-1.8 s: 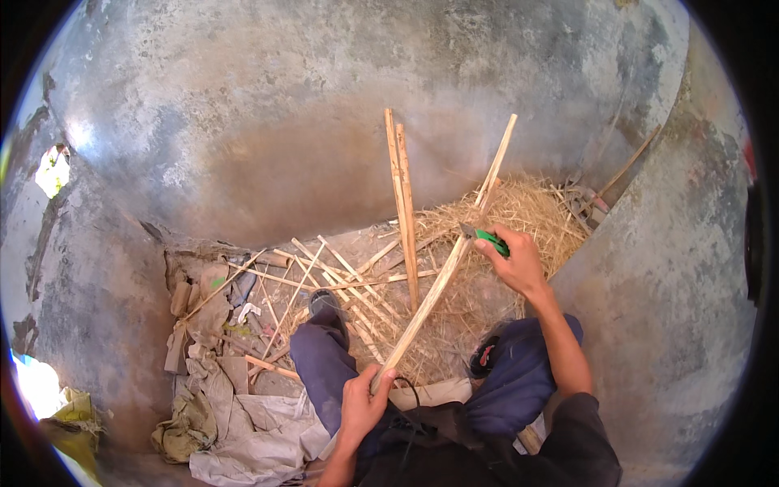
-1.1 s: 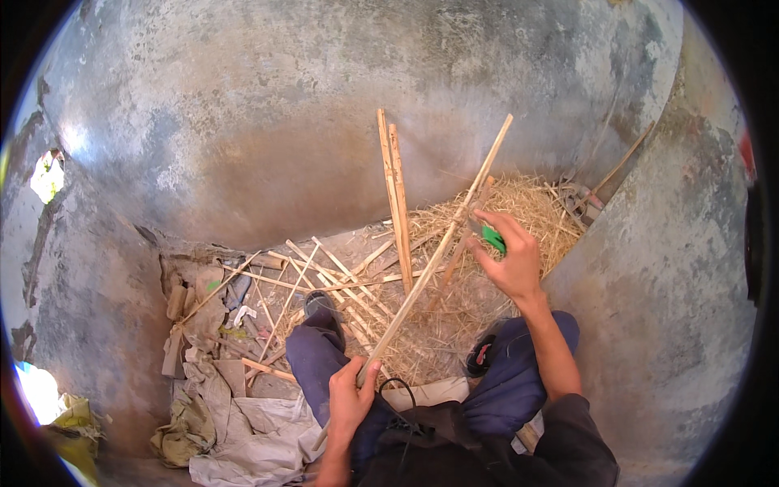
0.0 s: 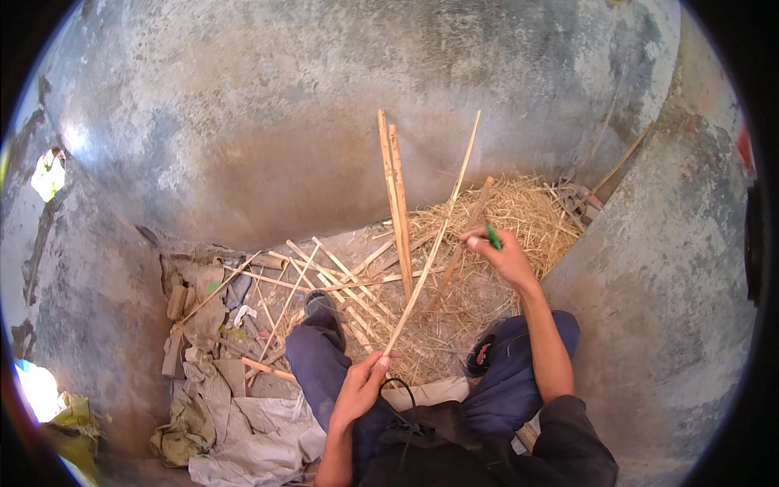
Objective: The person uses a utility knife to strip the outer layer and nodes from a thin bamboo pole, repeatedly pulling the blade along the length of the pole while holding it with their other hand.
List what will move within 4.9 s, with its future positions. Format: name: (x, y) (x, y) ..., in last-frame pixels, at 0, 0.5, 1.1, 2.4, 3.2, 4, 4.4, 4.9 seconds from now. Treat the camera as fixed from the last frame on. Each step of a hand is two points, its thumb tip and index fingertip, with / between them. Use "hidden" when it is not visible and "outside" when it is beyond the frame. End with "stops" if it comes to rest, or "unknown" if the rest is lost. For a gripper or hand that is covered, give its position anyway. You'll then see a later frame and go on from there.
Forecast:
thin split bamboo pole: (433, 253) (429, 232) (453, 225) (451, 237) (427, 249) (445, 256) (452, 259) (458, 259)
green utility knife: (493, 236) (448, 288) (444, 298) (435, 323) (494, 240) (498, 231) stops
left hand: (386, 358)/(398, 356) (395, 344)/(402, 337) (415, 340)/(407, 328) (415, 343)/(408, 353) (390, 360)/(380, 371) (398, 361)/(386, 373) (399, 362)/(386, 370) (401, 366)/(395, 379)
right hand: (471, 242)/(468, 237) (440, 299)/(446, 282) (435, 312)/(442, 297) (428, 333)/(435, 318) (471, 242)/(479, 227) (474, 233)/(473, 224) (469, 239)/(468, 241) (478, 238)/(475, 241)

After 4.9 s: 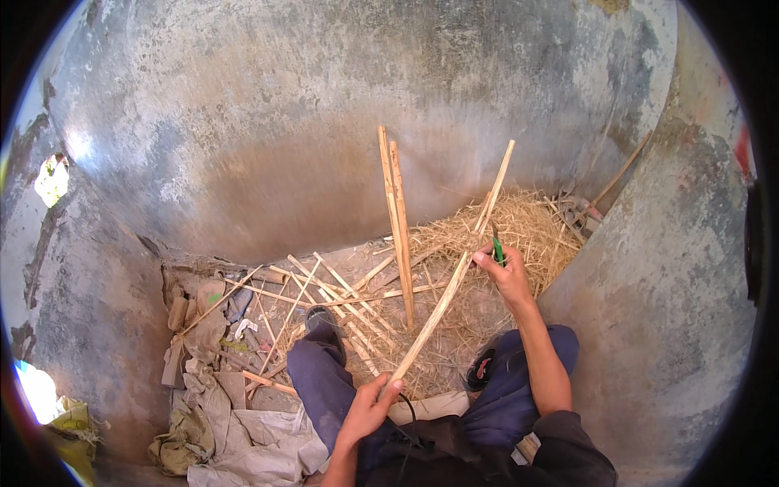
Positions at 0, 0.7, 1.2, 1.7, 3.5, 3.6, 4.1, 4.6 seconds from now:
thin split bamboo pole: (456, 276) (408, 279) (401, 252) (445, 236) (466, 241) (466, 240) (470, 245) (455, 257)
green utility knife: (498, 251) (527, 235) (477, 265) (432, 339) (444, 343) (440, 344) (446, 341) (482, 307)
left hand: (400, 382)/(394, 395) (379, 369)/(375, 379) (372, 365)/(381, 377) (406, 358)/(407, 358) (424, 362)/(419, 350) (425, 361)/(418, 349) (424, 363)/(424, 357) (407, 371)/(414, 379)
right hand: (476, 255)/(473, 259) (498, 246)/(495, 244) (465, 283)/(477, 256) (424, 350)/(428, 334) (436, 355)/(440, 336) (434, 355)/(438, 335) (439, 347)/(446, 333) (471, 313)/(476, 301)

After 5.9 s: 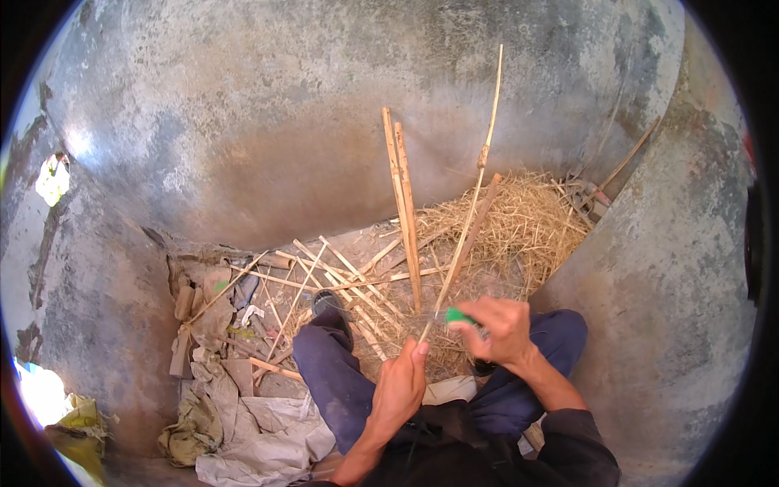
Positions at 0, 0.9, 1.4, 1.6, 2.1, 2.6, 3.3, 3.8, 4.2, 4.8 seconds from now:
thin split bamboo pole: (465, 231) (463, 243) (464, 255) (463, 259) (435, 261) (450, 260) (444, 263) (437, 240) (449, 223) (456, 226)
green utility knife: (458, 317) (488, 266) (499, 247) (501, 237) (466, 318) (491, 236) (498, 234) (437, 318) (433, 327) (441, 319)
left hand: (423, 347)/(419, 361) (415, 352)/(414, 337) (413, 363)/(409, 349) (412, 367)/(408, 353) (398, 359)/(388, 348) (401, 361)/(390, 349) (400, 364)/(397, 355) (404, 350)/(395, 338) (417, 339)/(414, 332) (416, 342)/(423, 342)
right hand: (456, 316)/(463, 300) (479, 274)/(486, 258) (489, 255)/(496, 241) (495, 244)/(501, 231) (455, 326)/(447, 322) (476, 238)/(480, 226) (478, 245)/(475, 235) (435, 327)/(442, 311) (429, 338)/(434, 320) (434, 333)/(441, 317)

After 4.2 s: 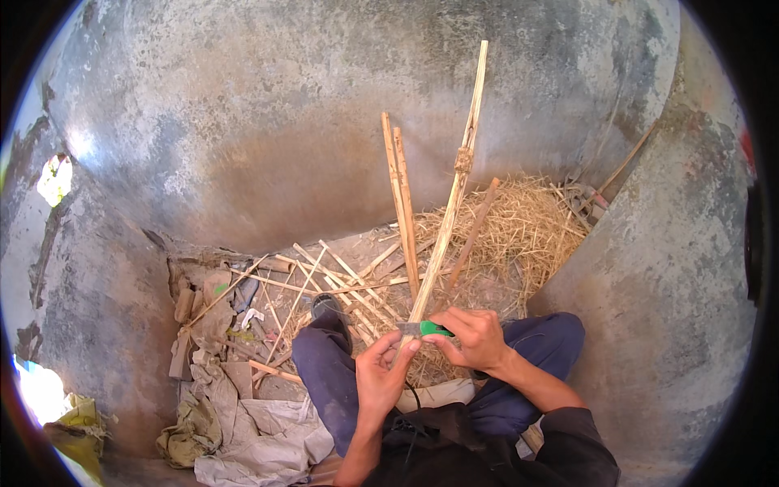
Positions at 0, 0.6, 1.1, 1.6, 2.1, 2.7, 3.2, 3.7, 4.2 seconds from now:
thin split bamboo pole: (446, 226) (453, 230) (458, 257) (443, 273) (415, 273) (455, 272) (454, 273) (421, 249) (438, 233)
green utility knife: (430, 329) (438, 321) (488, 252) (479, 247) (482, 269) (491, 239) (497, 248) (461, 282) (423, 335)
left hand: (413, 340)/(411, 334) (413, 343)/(420, 344) (412, 368)/(420, 362) (403, 377)/(413, 372) (387, 374)/(387, 368) (401, 372)/(394, 368) (396, 369)/(390, 364) (384, 360)/(380, 355) (408, 348)/(401, 339)
right hand: (426, 340)/(431, 322) (431, 335)/(437, 319) (474, 264)/(481, 256) (472, 257)/(479, 246) (470, 283)/(463, 280) (467, 255)/(470, 260) (474, 261)/(481, 265) (446, 294)/(452, 274) (419, 346)/(425, 327)

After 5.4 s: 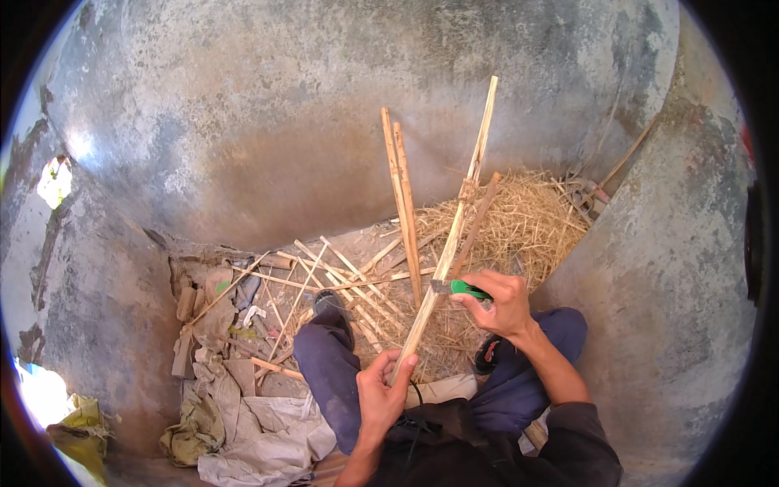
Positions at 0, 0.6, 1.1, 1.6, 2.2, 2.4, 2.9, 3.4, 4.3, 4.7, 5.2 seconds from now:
thin split bamboo pole: (452, 243) (459, 269) (438, 257) (452, 259) (461, 263) (460, 263) (448, 261) (420, 278) (443, 224) (462, 223) (471, 240)
green utility knife: (461, 287) (492, 245) (484, 287) (498, 233) (504, 232) (504, 232) (501, 247) (466, 273) (473, 240) (483, 247) (465, 302)
left hand: (411, 358)/(410, 356) (417, 374)/(413, 377) (397, 360)/(393, 360) (398, 364)/(392, 362) (404, 370)/(403, 371) (404, 372)/(405, 373) (393, 365)/(392, 364) (337, 332)/(316, 316) (435, 308)/(433, 294) (427, 289)/(418, 277) (426, 328)/(427, 325)
right hand: (454, 298)/(461, 281) (484, 251)/(491, 241) (466, 297)/(461, 288) (478, 236)/(482, 226) (483, 241)/(482, 250) (485, 240)/(481, 248) (483, 250)/(477, 231) (464, 275)/(452, 257) (441, 243)/(433, 234) (454, 244)/(449, 226) (452, 313)/(463, 295)

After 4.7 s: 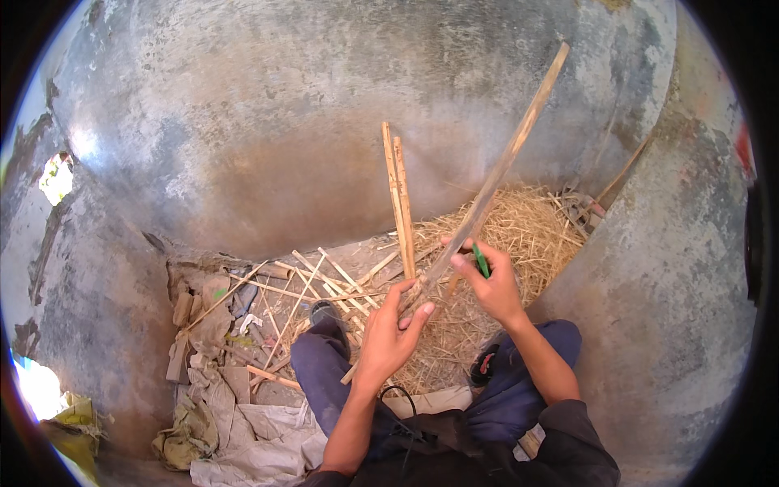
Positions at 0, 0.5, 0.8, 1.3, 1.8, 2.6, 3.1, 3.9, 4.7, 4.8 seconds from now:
thin split bamboo pole: (460, 237) (469, 253) (469, 248) (462, 259) (470, 267) (465, 270) (467, 278) (437, 298) (440, 309) (440, 310)
green utility knife: (481, 261) (462, 314) (450, 321) (480, 286) (471, 303) (453, 322) (501, 260) (485, 254) (473, 296) (473, 296)
left hand: (425, 301)/(416, 289) (424, 339)/(424, 335) (423, 342)/(422, 342) (414, 353)/(421, 359) (416, 362)/(420, 360) (413, 370)/(424, 372) (404, 387)/(415, 389) (381, 391)/(391, 398) (417, 347)/(419, 330) (417, 347)/(419, 330)
right hand: (453, 257)/(448, 241) (450, 324)/(460, 307) (439, 333)/(449, 314) (466, 294)/(477, 281) (459, 314)/(470, 298) (444, 332)/(454, 316) (488, 268)/(494, 258) (479, 257)/(487, 248) (462, 304)/(472, 290) (463, 304)/(473, 290)

